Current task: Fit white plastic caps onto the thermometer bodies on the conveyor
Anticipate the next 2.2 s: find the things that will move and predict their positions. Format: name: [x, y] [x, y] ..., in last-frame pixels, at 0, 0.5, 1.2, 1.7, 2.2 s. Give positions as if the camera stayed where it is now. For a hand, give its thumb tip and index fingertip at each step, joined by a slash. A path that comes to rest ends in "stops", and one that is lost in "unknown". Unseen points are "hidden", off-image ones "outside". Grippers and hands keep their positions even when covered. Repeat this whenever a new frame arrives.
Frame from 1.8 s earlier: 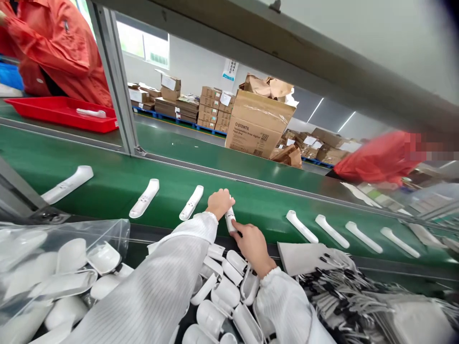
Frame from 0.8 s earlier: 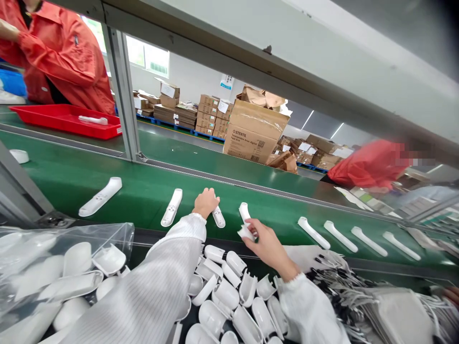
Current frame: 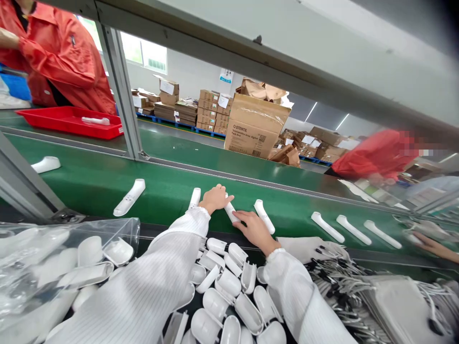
white thermometer body: [230, 210] [262, 228] stops
white thermometer body: [194, 200] [204, 212] [220, 213] [230, 220] [230, 220]
white thermometer body: [130, 197] [130, 197] [130, 197] [162, 207] [186, 215]
white plastic cap: [235, 219] [246, 226] [271, 242] stops
white plastic cap: hidden [227, 221] [222, 221] [236, 232] [236, 232]
white plastic cap: hidden hidden hidden [219, 245] [203, 210]
left hand: [231, 192]/[224, 189] [209, 195]/[208, 193] [222, 198]/[215, 196] [184, 191]/[182, 187] [195, 195]/[192, 194]
right hand: [234, 225]/[229, 214] [234, 217]/[225, 211] [223, 224]/[218, 214] [218, 244]/[216, 244] [207, 216]/[199, 207]

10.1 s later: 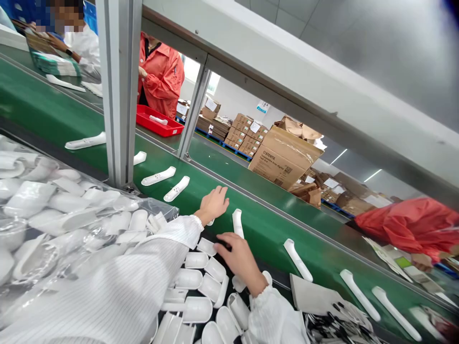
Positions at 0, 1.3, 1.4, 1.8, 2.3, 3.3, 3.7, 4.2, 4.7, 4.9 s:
white thermometer body: hidden [226, 221] [228, 220] [300, 248] stops
white thermometer body: [176, 188] [176, 188] [176, 188] [212, 208] [219, 218] [247, 225] [257, 232] [274, 233] stops
white thermometer body: [158, 176] [158, 176] [158, 176] [158, 176] [158, 176] [158, 176] [158, 176] [229, 220] [238, 224] [241, 227]
white plastic cap: hidden [228, 232] [230, 230] [239, 236] hidden hidden hidden hidden hidden hidden
white plastic cap: hidden hidden hidden [200, 256] [232, 231] [240, 238] [248, 241] [258, 246] [270, 253] [270, 253]
white plastic cap: hidden hidden hidden hidden hidden hidden hidden [245, 251] [237, 234] [241, 236]
left hand: [227, 201]/[227, 191] [229, 211]/[227, 208] [230, 211]/[228, 208] [217, 197]/[217, 190] [221, 207]/[222, 196] unknown
right hand: [219, 245]/[217, 238] [228, 238]/[223, 228] [229, 238]/[224, 229] [200, 262]/[199, 259] [240, 227]/[231, 221] [244, 245]/[237, 234] [250, 246]/[245, 234] [247, 249]/[243, 248] [238, 242]/[233, 231] [242, 242]/[239, 230]

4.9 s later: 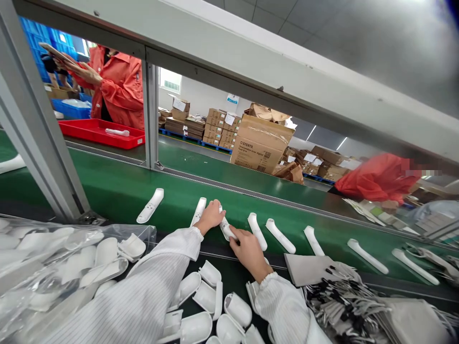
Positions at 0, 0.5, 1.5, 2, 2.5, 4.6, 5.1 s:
white thermometer body: [225, 226] [236, 227] [252, 230] hidden hidden hidden hidden
white thermometer body: [199, 211] [199, 211] [222, 226] [226, 229] [236, 233] hidden hidden
white thermometer body: [150, 205] [150, 205] [150, 205] [150, 205] [150, 205] [230, 234] [231, 232]
white plastic cap: [229, 234] [238, 237] [258, 242] hidden hidden hidden hidden
white plastic cap: hidden hidden [225, 234] [232, 238] [238, 241] hidden hidden
left hand: [224, 211]/[220, 207] [234, 211]/[229, 201] [223, 211]/[219, 208] [231, 218]/[225, 212] [234, 218]/[228, 215] stops
right hand: [232, 239]/[227, 228] [241, 232]/[238, 226] [231, 242]/[224, 230] unknown

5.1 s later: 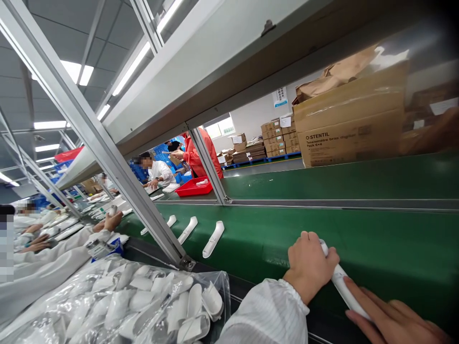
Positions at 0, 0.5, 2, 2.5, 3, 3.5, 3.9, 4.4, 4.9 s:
white thermometer body: hidden hidden [254, 254] [264, 258] [281, 262] [302, 251] [309, 261] [319, 267] [427, 292]
white plastic cap: hidden hidden hidden hidden outside outside [362, 264] [342, 288] outside
left hand: [335, 251]/[321, 246] [329, 243]/[317, 243] [309, 235]/[302, 227] [297, 244]/[277, 217] [283, 236]/[284, 229] [294, 226]/[291, 227] [306, 233]/[302, 232] [304, 232]/[300, 229] [303, 226]/[294, 212]

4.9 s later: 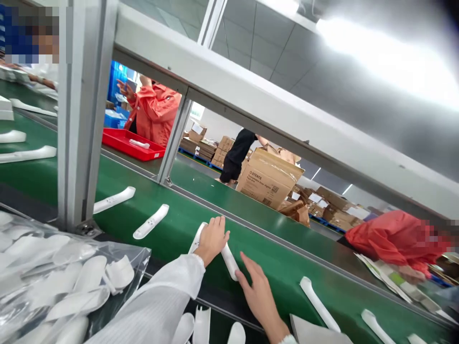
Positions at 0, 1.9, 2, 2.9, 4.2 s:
white thermometer body: [151, 222] hidden hidden [214, 256] [238, 263]
white thermometer body: [115, 200] [115, 200] [115, 200] [115, 200] [199, 251]
white plastic cap: hidden hidden hidden [220, 269] [245, 276]
left hand: [226, 231]/[223, 219] [205, 226]/[205, 221] [206, 228]/[206, 224] [215, 229]/[211, 228] [205, 223]/[202, 223]

